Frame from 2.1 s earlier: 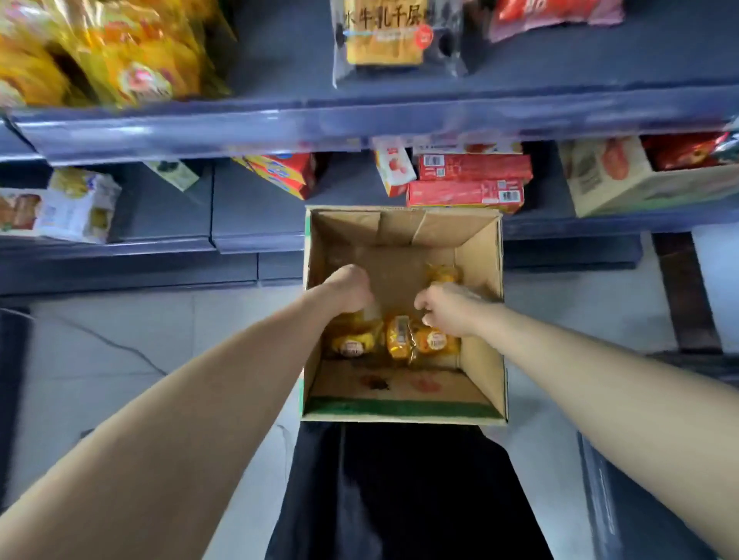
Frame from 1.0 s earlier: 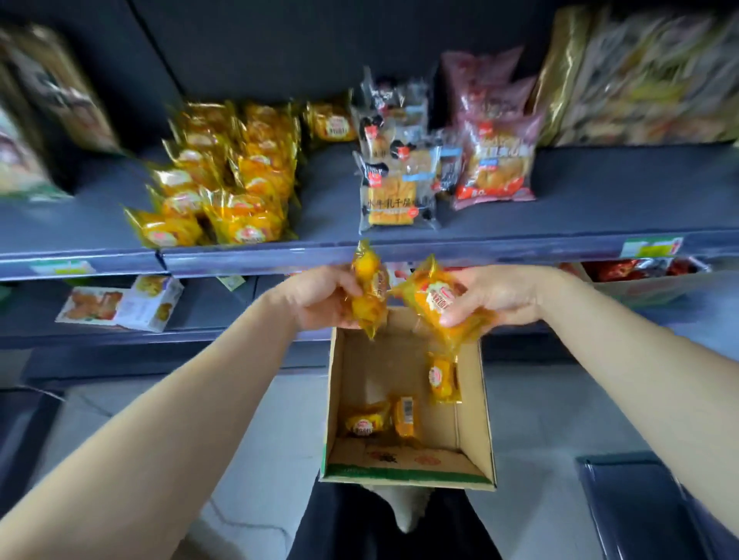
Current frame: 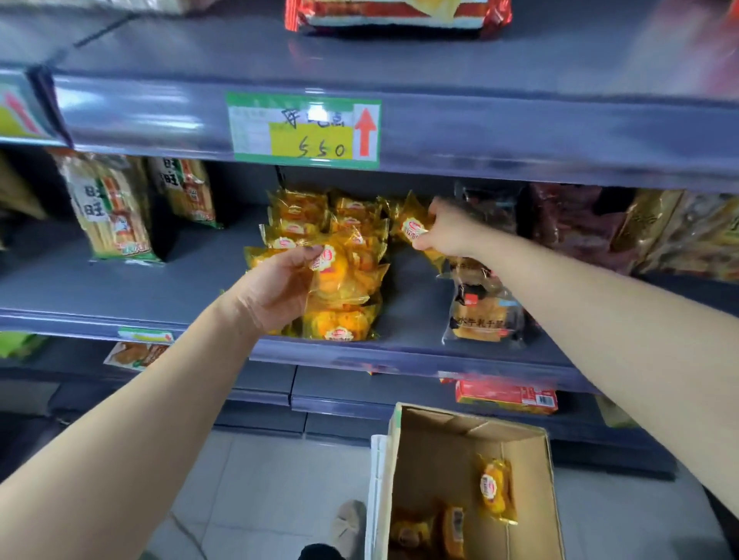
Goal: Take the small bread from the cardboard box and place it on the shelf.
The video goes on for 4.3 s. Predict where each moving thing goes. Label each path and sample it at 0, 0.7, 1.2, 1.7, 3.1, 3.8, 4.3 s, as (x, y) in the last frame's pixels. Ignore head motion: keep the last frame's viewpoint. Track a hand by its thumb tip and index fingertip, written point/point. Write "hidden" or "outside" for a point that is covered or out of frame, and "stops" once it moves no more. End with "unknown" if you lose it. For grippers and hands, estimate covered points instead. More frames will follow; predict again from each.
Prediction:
small bread in yellow wrapper: (331, 268) (341, 245) (400, 265) (397, 236) (413, 259) (409, 253) (409, 253)
small bread in yellow wrapper: (416, 227) (401, 240) (414, 233) stops
left hand: (328, 249)/(341, 256) (349, 254)/(350, 250) (390, 276)/(401, 247) (406, 247)/(405, 229) (391, 244)/(404, 226) (466, 465)/(466, 459) (455, 515)/(438, 497)
right hand: (413, 245)/(429, 208) (420, 236)/(402, 212) (449, 211)/(441, 203) (486, 218)/(474, 212) (498, 252)/(484, 243) (508, 471)/(494, 463) (483, 489)/(497, 487)

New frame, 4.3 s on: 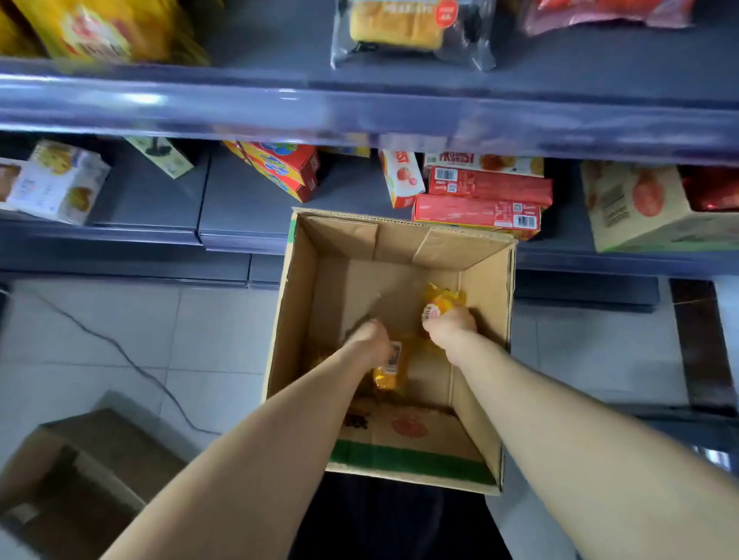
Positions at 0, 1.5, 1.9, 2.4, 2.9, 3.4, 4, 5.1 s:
small bread in yellow wrapper: (440, 307) outside outside outside outside stops
small bread in yellow wrapper: (389, 365) hidden outside outside outside outside outside outside
right hand: (427, 321)/(447, 319) outside outside outside outside outside outside (376, 355)/(376, 337)

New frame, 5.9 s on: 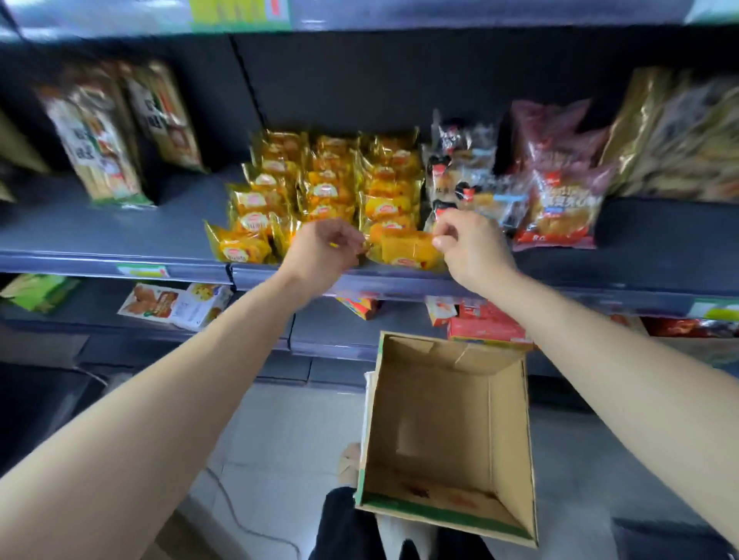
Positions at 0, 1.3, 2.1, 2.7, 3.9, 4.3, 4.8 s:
small bread in yellow wrapper: (405, 251) hidden hidden hidden hidden (390, 261) (390, 261)
left hand: (350, 249)/(363, 246) (234, 211)/(238, 195) (222, 221)/(227, 208) (226, 180)/(229, 187) (226, 195)/(230, 202) (228, 181)/(237, 187) (222, 165)/(228, 170)
right hand: (439, 235)/(435, 241) (333, 220)/(334, 210) (271, 188)/(276, 193) (270, 177)/(285, 187) (276, 170)/(293, 184) (301, 167)/(310, 176) (313, 162)/(325, 168)

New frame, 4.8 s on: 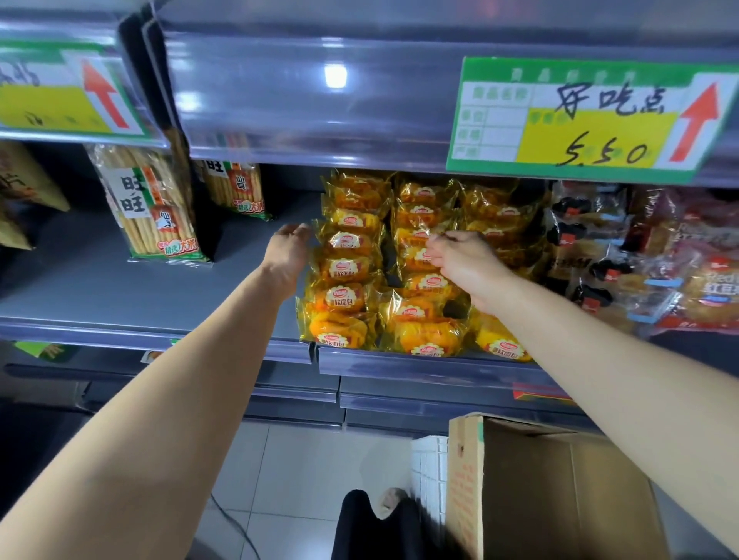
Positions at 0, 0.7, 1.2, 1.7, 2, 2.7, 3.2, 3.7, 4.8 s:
left hand: (308, 227)/(308, 227) (402, 339)/(392, 292) (427, 350)/(432, 261) (424, 344)/(425, 259) (422, 331)/(418, 244) (421, 335)/(408, 250) (411, 338)/(392, 246) (420, 328)/(393, 251) (479, 327)/(494, 315)
right hand: (429, 232)/(431, 232) (475, 295)/(467, 302) (471, 275)/(462, 264) (469, 268)/(468, 264) (469, 257)/(459, 251) (457, 240)/(452, 224) (454, 265)/(457, 263) (450, 259)/(456, 259) (541, 282)/(538, 280)

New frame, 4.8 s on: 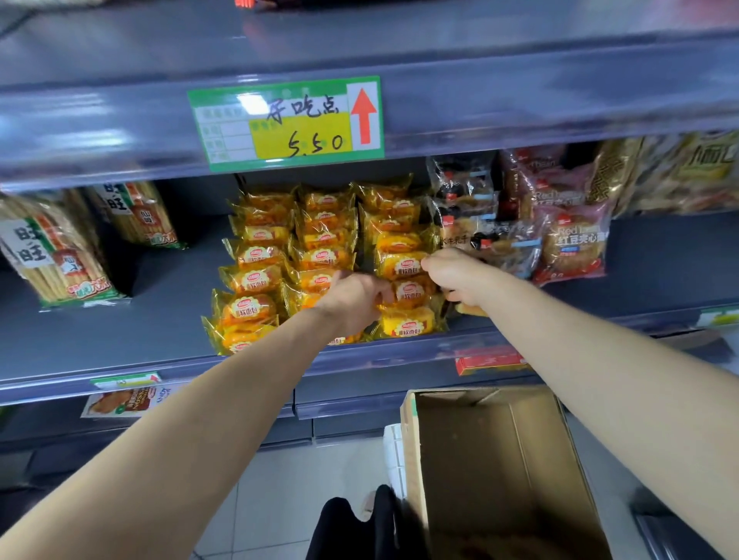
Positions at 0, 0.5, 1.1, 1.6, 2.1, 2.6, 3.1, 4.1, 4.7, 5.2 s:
left hand: (380, 308)/(393, 296) (395, 330)/(400, 262) (410, 279)/(384, 227) (352, 231)/(363, 186) (368, 223)/(370, 194) (368, 225)/(366, 194) (328, 228)/(334, 202) (327, 333)/(295, 274) (334, 307)/(320, 263) (365, 285)/(378, 267)
right hand: (425, 260)/(429, 260) (415, 242)/(427, 243) (414, 232)/(431, 232) (417, 209)/(424, 220) (406, 191)/(418, 189) (407, 194)/(411, 199) (405, 188)/(410, 190) (394, 257)/(380, 260) (423, 262)/(423, 266) (428, 254)/(433, 258)

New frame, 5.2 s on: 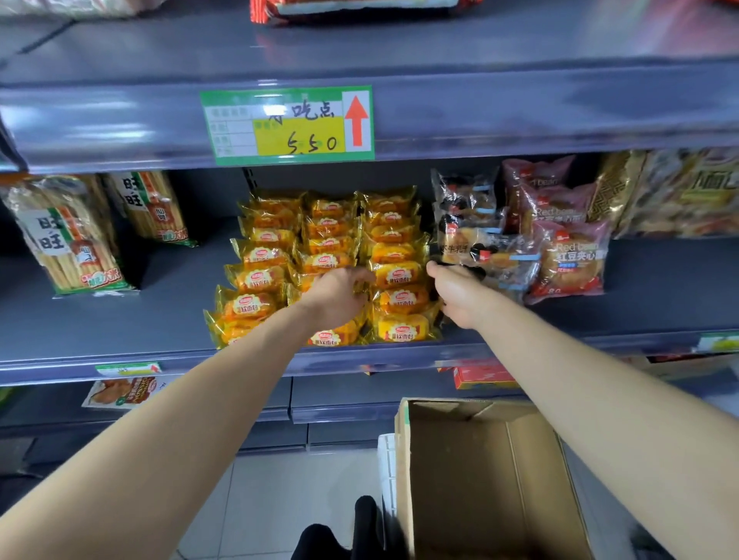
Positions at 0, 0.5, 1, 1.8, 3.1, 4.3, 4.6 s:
left hand: (362, 289)/(377, 272) (288, 270)/(302, 245) (303, 270)/(305, 248) (312, 331)/(318, 277) (215, 299)/(218, 293) (356, 266)/(364, 255) (393, 291)/(395, 274)
right hand: (426, 262)/(431, 267) (396, 231)/(401, 225) (344, 242)/(353, 242) (350, 252)/(350, 246) (297, 263)/(295, 262) (426, 249)/(436, 253) (431, 255)/(437, 262)

